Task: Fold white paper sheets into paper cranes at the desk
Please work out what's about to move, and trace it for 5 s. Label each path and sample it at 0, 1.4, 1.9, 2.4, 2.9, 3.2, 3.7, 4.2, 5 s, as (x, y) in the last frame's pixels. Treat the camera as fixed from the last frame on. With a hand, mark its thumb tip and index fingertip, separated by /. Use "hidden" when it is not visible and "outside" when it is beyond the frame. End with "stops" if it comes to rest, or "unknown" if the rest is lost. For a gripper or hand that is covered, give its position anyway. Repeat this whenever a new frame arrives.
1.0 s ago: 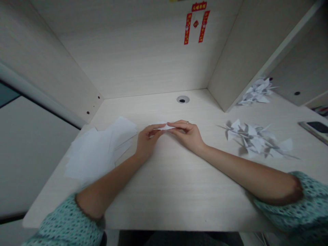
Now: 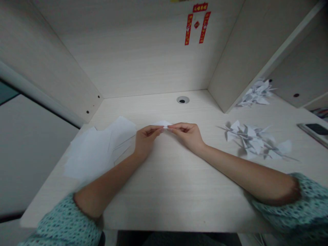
left hand: (163, 129)/(163, 128) (163, 128)/(161, 127) (163, 128)/(161, 128) (163, 129)/(161, 128) (163, 128)/(159, 128) (164, 130)/(152, 129) (161, 127)/(147, 128) (158, 127)/(148, 127) (165, 131)/(163, 121)
right hand: (169, 130)/(169, 128) (169, 130)/(169, 125) (169, 130)/(169, 126) (169, 130)/(169, 124) (170, 129)/(168, 123) (169, 132)/(168, 121) (166, 133)/(165, 124) (165, 138)/(163, 124) (169, 131)/(166, 123)

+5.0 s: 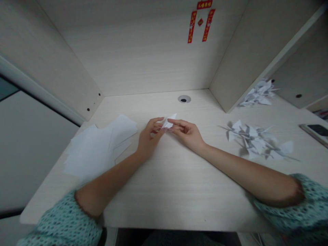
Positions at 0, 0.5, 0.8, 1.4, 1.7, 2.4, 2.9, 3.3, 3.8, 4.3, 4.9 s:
left hand: (167, 129)/(164, 120) (164, 129)/(166, 123) (166, 131)/(165, 124) (166, 130)/(166, 128) (166, 130)/(164, 128) (166, 129)/(165, 125) (165, 129)/(164, 125) (166, 129)/(165, 125) (166, 128)/(165, 125) (165, 128)/(163, 122) (164, 127)/(163, 120)
right hand: (170, 130)/(168, 122) (170, 131)/(168, 121) (171, 131)/(168, 123) (171, 129)/(170, 129) (171, 129)/(171, 128) (172, 128)/(171, 127) (172, 128)/(171, 127) (173, 128)/(171, 127) (172, 127)/(173, 125) stops

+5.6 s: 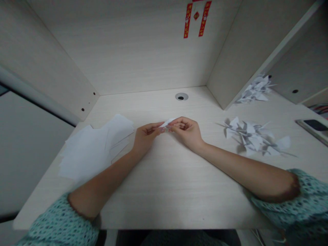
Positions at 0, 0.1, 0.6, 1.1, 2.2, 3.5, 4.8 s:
partly folded white paper crane: (167, 123) (167, 123) (168, 124) (168, 124) (174, 125) (175, 123) (169, 131)
left hand: (165, 129)/(164, 123) (165, 129)/(164, 123) (165, 128)/(166, 127) (167, 130)/(167, 134) stops
right hand: (168, 127)/(171, 126) (169, 127)/(171, 126) (171, 128)/(172, 131) (173, 127)/(173, 129) (167, 128)/(179, 121) (172, 122)/(182, 115) (170, 127)/(172, 116)

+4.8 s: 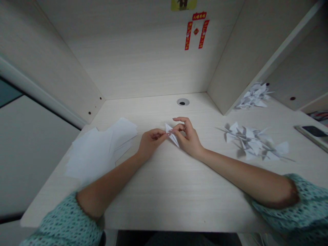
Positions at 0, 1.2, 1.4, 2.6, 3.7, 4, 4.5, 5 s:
partly folded white paper crane: (172, 135) (167, 129) (166, 129) (166, 129) (167, 129) (166, 129) (165, 129) (161, 129)
left hand: (169, 135)/(168, 137) (169, 134)/(170, 134) (169, 134)/(170, 135) (168, 133)/(165, 136) (169, 133)/(167, 134) (167, 132)/(166, 136) (167, 133)/(166, 136) (163, 129)/(163, 136)
right hand: (173, 130)/(174, 121) (172, 131)/(168, 128) (171, 133)/(168, 129) (169, 133)/(169, 132) (168, 134)/(170, 132) (167, 135)/(169, 129) (167, 136)/(168, 139) (165, 138)/(166, 142)

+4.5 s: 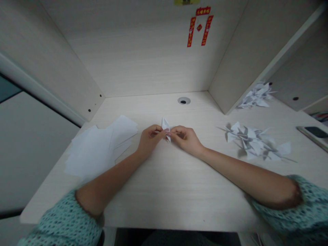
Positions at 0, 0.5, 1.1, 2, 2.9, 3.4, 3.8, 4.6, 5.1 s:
partly folded white paper crane: (166, 128) (162, 127) (161, 128) (160, 128) (160, 129) (161, 130) (163, 133) (167, 135) (167, 134)
left hand: (168, 131)/(166, 135) (164, 128)/(163, 134) (164, 127)/(164, 132) (162, 125)/(162, 133) (159, 124)/(160, 134) (159, 124)/(161, 135) (162, 126)/(161, 137) (166, 129)/(164, 140) (166, 129)/(167, 139)
right hand: (168, 134)/(168, 138) (166, 136)/(166, 140) (165, 137)/(166, 141) (164, 138)/(166, 144) (164, 138)/(166, 144) (168, 135)/(165, 142) (169, 139)/(166, 131) (169, 134)/(168, 133) (168, 136)/(167, 136)

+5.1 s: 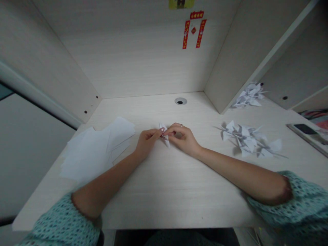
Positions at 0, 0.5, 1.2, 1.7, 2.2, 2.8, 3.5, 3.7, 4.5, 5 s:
left hand: (164, 130)/(165, 140) (165, 131)/(167, 137) (164, 130)/(165, 137) (161, 128)/(161, 133) (161, 127)/(158, 136) (159, 126)/(158, 126) (160, 126)/(163, 134) (161, 127)/(162, 135) (165, 131)/(163, 138) (165, 131)/(164, 139)
right hand: (165, 136)/(164, 136) (164, 136)/(166, 137) (165, 133)/(166, 130) (166, 132)/(165, 128) (165, 133)/(166, 137) (166, 132)/(165, 130) (167, 137)/(162, 134) (170, 135)/(162, 132) (165, 136)/(164, 136) (166, 136)/(164, 137)

